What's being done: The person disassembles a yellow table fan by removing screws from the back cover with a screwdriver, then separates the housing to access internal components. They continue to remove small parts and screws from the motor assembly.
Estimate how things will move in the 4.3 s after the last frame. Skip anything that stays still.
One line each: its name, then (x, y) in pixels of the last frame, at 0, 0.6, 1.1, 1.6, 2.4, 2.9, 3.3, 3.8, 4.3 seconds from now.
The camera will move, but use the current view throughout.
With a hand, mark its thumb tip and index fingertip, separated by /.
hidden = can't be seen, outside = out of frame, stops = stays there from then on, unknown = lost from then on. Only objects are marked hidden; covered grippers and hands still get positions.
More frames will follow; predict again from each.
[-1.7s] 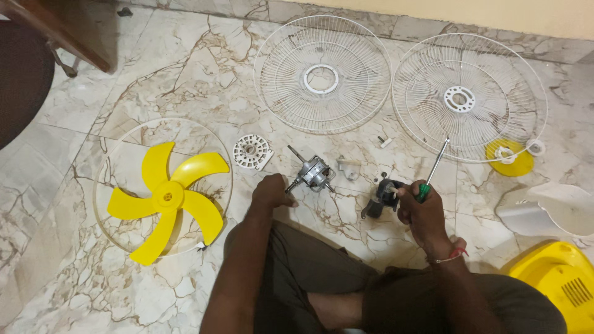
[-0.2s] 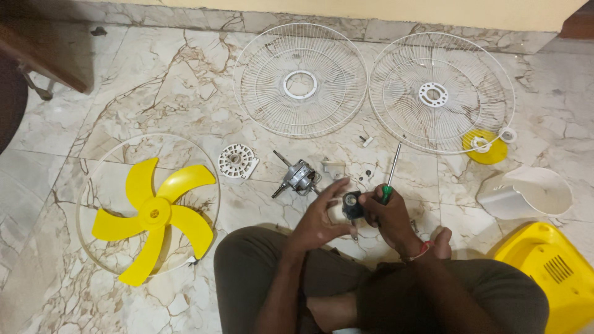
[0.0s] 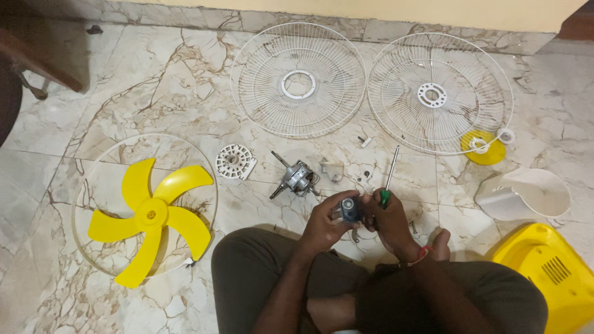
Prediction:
green-handled screwdriver: (387, 185) (391, 180) (367, 176) (352, 203) (409, 180) (438, 174) (444, 170) (449, 169) (443, 167)
black gearbox with metal link arm: (348, 209) (333, 199) (337, 190) (336, 202) (369, 184) (401, 163) (407, 159) (413, 156) (407, 155)
left hand: (359, 225)/(357, 191) (342, 212)/(338, 183) (311, 219)/(291, 182) (266, 247)/(260, 245) (266, 210)/(264, 207) (269, 218)/(268, 215) (316, 222)/(313, 223) (361, 202)/(364, 195) (352, 208)/(353, 198)
right hand: (366, 194)/(376, 202) (370, 193)/(381, 198) (338, 203)/(353, 189) (341, 219)/(343, 187) (375, 195)/(394, 192) (404, 174)/(420, 181) (410, 168)/(425, 175) (414, 166)/(430, 174) (408, 166)/(424, 173)

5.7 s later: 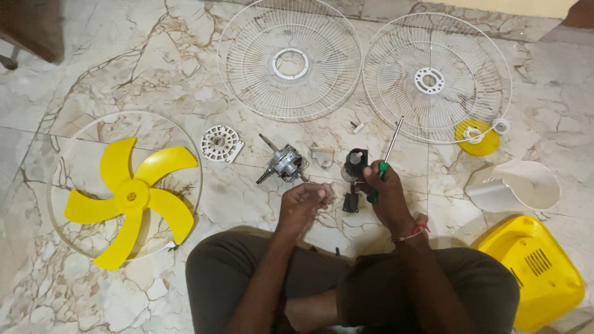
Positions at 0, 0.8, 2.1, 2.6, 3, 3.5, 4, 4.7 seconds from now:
green-handled screwdriver: (386, 160) (379, 169) (378, 174) (359, 179) (350, 182) (358, 180) (368, 175) (360, 175)
black gearbox with metal link arm: (355, 163) (346, 171) (339, 177) (326, 187) (318, 187) (327, 185) (342, 189) (340, 206)
left hand: (322, 192)/(325, 190) (324, 207)/(326, 201) (328, 211)/(328, 208) (323, 209)/(313, 179) (321, 204)/(312, 174) (311, 207)/(305, 187) (312, 214)/(319, 195) (297, 198)/(295, 183)
right hand: (368, 169)/(374, 173) (349, 185)/(364, 180) (337, 193)/(359, 184) (332, 200)/(347, 193) (334, 199)/(341, 196) (332, 196)/(343, 194) (352, 191)/(343, 180) (340, 198)/(354, 190)

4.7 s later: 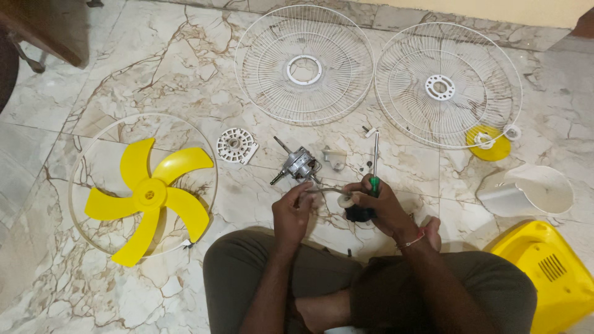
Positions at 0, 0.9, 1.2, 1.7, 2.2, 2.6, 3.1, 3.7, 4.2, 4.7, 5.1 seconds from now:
green-handled screwdriver: (375, 174) (377, 176) (375, 177) (388, 174) (385, 176) (378, 178) (381, 162) (380, 180) (369, 182) (359, 189) (362, 188)
black gearbox with metal link arm: (355, 204) (352, 203) (349, 208) (354, 201) (353, 204) (344, 203) (335, 193) (330, 197) stops
left hand: (312, 195)/(311, 181) (314, 194)/(316, 190) (319, 202)/(318, 194) (316, 215)/(323, 211) (305, 205)/(305, 205) (338, 206)/(338, 180) (331, 189)/(337, 181) (347, 200)/(344, 193) stops
right hand: (355, 196)/(368, 189) (355, 203)/(368, 188) (362, 202)/(370, 188) (368, 196)/(378, 186) (364, 201)/(375, 188) (353, 203)/(366, 191) (402, 186)/(396, 165) (393, 176)/(414, 149) (382, 182)/(398, 158) (372, 200)/(376, 177) (379, 194)/(384, 177)

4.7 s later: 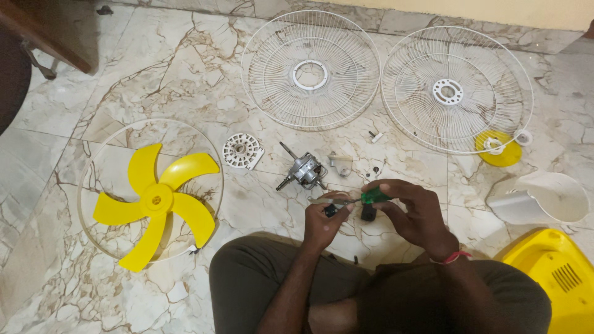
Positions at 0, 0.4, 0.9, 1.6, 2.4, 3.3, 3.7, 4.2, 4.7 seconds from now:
left hand: (350, 207)/(349, 201) (349, 206)/(348, 200) (339, 203)/(344, 201) (343, 204)/(350, 202) (343, 204)/(350, 203) (352, 210)/(351, 204) stops
right hand: (377, 208)/(381, 186) (384, 202)/(388, 186) (378, 198)/(385, 187) (369, 203)/(376, 190) (376, 197)/(383, 182) (381, 189)/(379, 176) (382, 188)/(386, 174) (376, 195)/(385, 177) (375, 191)/(386, 177)

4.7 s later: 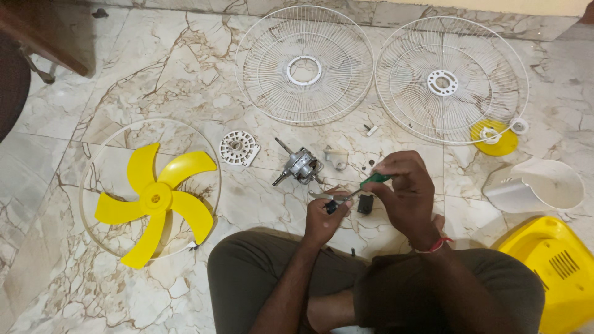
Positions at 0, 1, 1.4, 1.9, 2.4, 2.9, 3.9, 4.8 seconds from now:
green-handled screwdriver: (365, 184) (362, 180) (380, 177) (390, 186) (424, 179) (457, 206) (430, 191) (430, 191)
right hand: (367, 183)/(377, 169) (377, 179)/(383, 160) (393, 169)/(405, 147) (380, 166)/(376, 161) (423, 153)/(420, 140) (400, 184)/(404, 175) (406, 228)/(404, 218) (395, 223)/(395, 221)

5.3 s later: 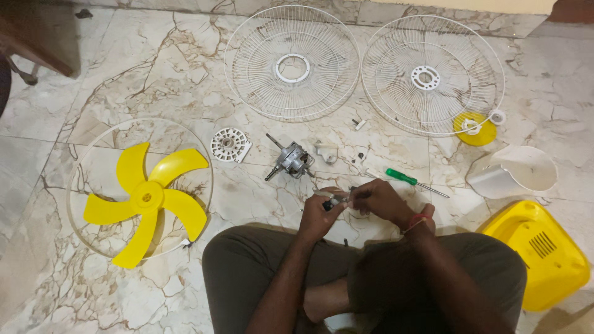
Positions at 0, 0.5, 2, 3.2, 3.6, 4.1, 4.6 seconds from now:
right hand: (353, 204)/(351, 206) (351, 201)/(352, 204) (347, 204)/(349, 202) (344, 203)/(344, 200) (344, 204)/(345, 199) (343, 206)/(342, 199) (343, 198)/(341, 197)

